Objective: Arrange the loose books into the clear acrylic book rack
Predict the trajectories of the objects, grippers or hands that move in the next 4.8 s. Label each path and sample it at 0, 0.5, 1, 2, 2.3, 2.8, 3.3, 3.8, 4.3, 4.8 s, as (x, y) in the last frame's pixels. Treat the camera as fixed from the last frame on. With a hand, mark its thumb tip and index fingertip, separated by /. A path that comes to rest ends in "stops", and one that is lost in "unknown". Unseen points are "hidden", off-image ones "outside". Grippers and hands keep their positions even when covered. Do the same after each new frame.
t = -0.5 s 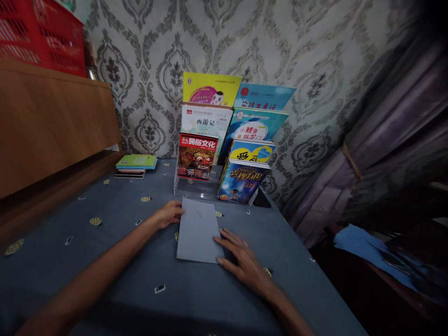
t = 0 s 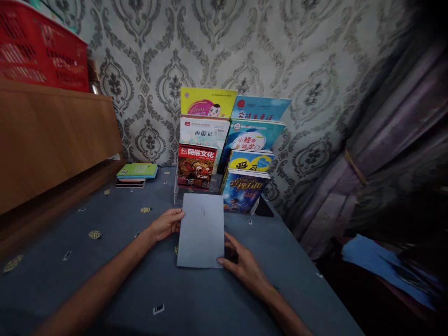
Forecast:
gray book: (202, 230) (194, 207) (194, 204) (197, 164) (197, 167) stops
left hand: (187, 213)/(190, 216) (174, 200)/(175, 211) (176, 199)/(178, 211) (183, 164)/(180, 169) (182, 165)/(181, 159) (182, 167)/(179, 152) (181, 170)/(181, 156) (181, 171)/(181, 157) (184, 169)/(181, 157) (169, 164)/(171, 162)
right hand: (219, 257)/(218, 229) (209, 221)/(205, 220) (208, 220)/(206, 222) (211, 177)/(209, 169) (209, 178)/(210, 168) (208, 179)/(211, 166) (207, 181)/(211, 168) (206, 181)/(210, 168) (207, 177)/(213, 162) (187, 194)/(177, 192)

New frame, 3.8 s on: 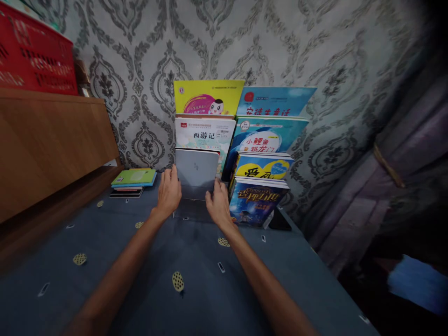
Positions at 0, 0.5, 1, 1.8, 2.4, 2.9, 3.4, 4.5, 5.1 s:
light green illustrated book: (134, 176) (134, 176) (134, 176) (133, 180) (131, 182) (130, 199) (133, 199) (141, 203) (142, 216)
left hand: (177, 181)/(177, 164) (181, 178)/(177, 165) (164, 172)/(167, 169) unknown
right hand: (208, 191)/(212, 176) (208, 188)/(215, 170) (185, 211)/(173, 207) (173, 237)/(169, 239) (173, 238)/(168, 240) (172, 237)/(168, 240) (188, 259)/(180, 258) stops

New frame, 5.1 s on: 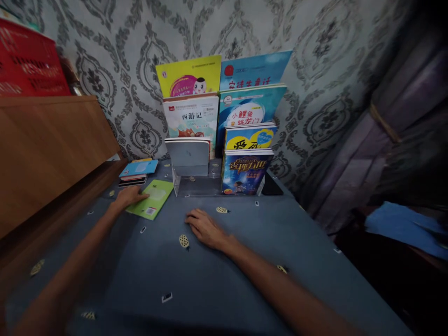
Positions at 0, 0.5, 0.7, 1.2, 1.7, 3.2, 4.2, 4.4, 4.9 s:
light green illustrated book: (150, 199) (160, 206) (164, 212) (188, 242) (189, 242) (191, 248) (196, 236) stops
left hand: (150, 197)/(141, 196) (159, 193)/(158, 189) (161, 198)/(157, 195) (176, 217)/(174, 217) (187, 218)/(189, 217) (179, 220)/(175, 221) (195, 213)/(196, 209) (196, 213)/(200, 207) (195, 214)/(199, 206)
right hand: (190, 225)/(184, 225) (190, 224)/(184, 224) (192, 217)/(185, 212) (195, 220)/(189, 216) (193, 239)/(190, 221) (217, 250)/(216, 256) (202, 222)/(196, 212) (201, 223)/(196, 211) (207, 218)/(205, 206)

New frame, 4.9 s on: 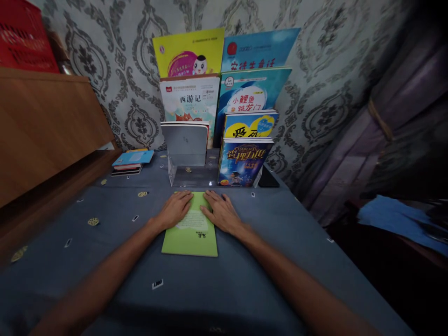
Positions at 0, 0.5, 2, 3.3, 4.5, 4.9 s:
light green illustrated book: (191, 224) (191, 223) (190, 212) stops
left hand: (190, 203)/(194, 196) (190, 203)/(195, 196) (188, 195)/(193, 191) (200, 199)/(208, 195) (200, 207)/(209, 210) (199, 208)/(209, 211)
right hand: (202, 207)/(201, 196) (206, 206)/(202, 201) (206, 209)/(200, 202) (213, 203)/(204, 193) stops

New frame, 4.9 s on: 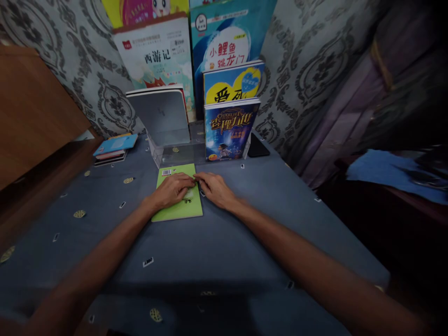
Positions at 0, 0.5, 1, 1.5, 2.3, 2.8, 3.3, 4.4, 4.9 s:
light green illustrated book: (177, 193) (178, 193) (177, 192) (178, 192) (177, 192) (174, 195) (172, 194) (176, 196) (184, 206)
left hand: (186, 186)/(197, 188) (188, 190)/(197, 194) (192, 198)/(199, 204) (194, 205)/(201, 212) (189, 220)/(202, 221) (150, 223)/(163, 218) (147, 216)/(161, 208) (156, 177)/(163, 173) (157, 185)/(149, 194)
right hand: (199, 181)/(190, 178) (199, 181)/(190, 178) (199, 181)/(191, 178) (199, 182)/(191, 179) (196, 184)/(188, 181) (184, 200)/(179, 199) (171, 233)/(163, 226) (175, 231)/(168, 213) (171, 233)/(165, 220)

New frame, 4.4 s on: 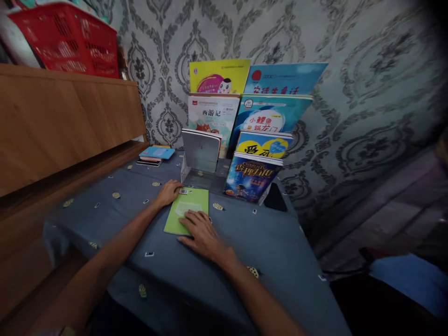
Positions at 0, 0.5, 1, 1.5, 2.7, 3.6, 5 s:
light green illustrated book: (188, 211) (191, 222) (191, 223) (200, 207) (192, 205) (195, 222) (194, 224)
left hand: (178, 189)/(185, 188) (177, 196)/(169, 201) (174, 194)/(174, 193) (197, 159)/(194, 175) (169, 198)/(167, 193) (194, 203)/(195, 197) (212, 211)/(221, 208)
right hand: (178, 239)/(177, 222) (175, 238)/(174, 226) (176, 234)/(176, 215) (196, 216)/(192, 194) (206, 203)/(207, 197) (219, 198)/(218, 197) (225, 200)/(222, 195)

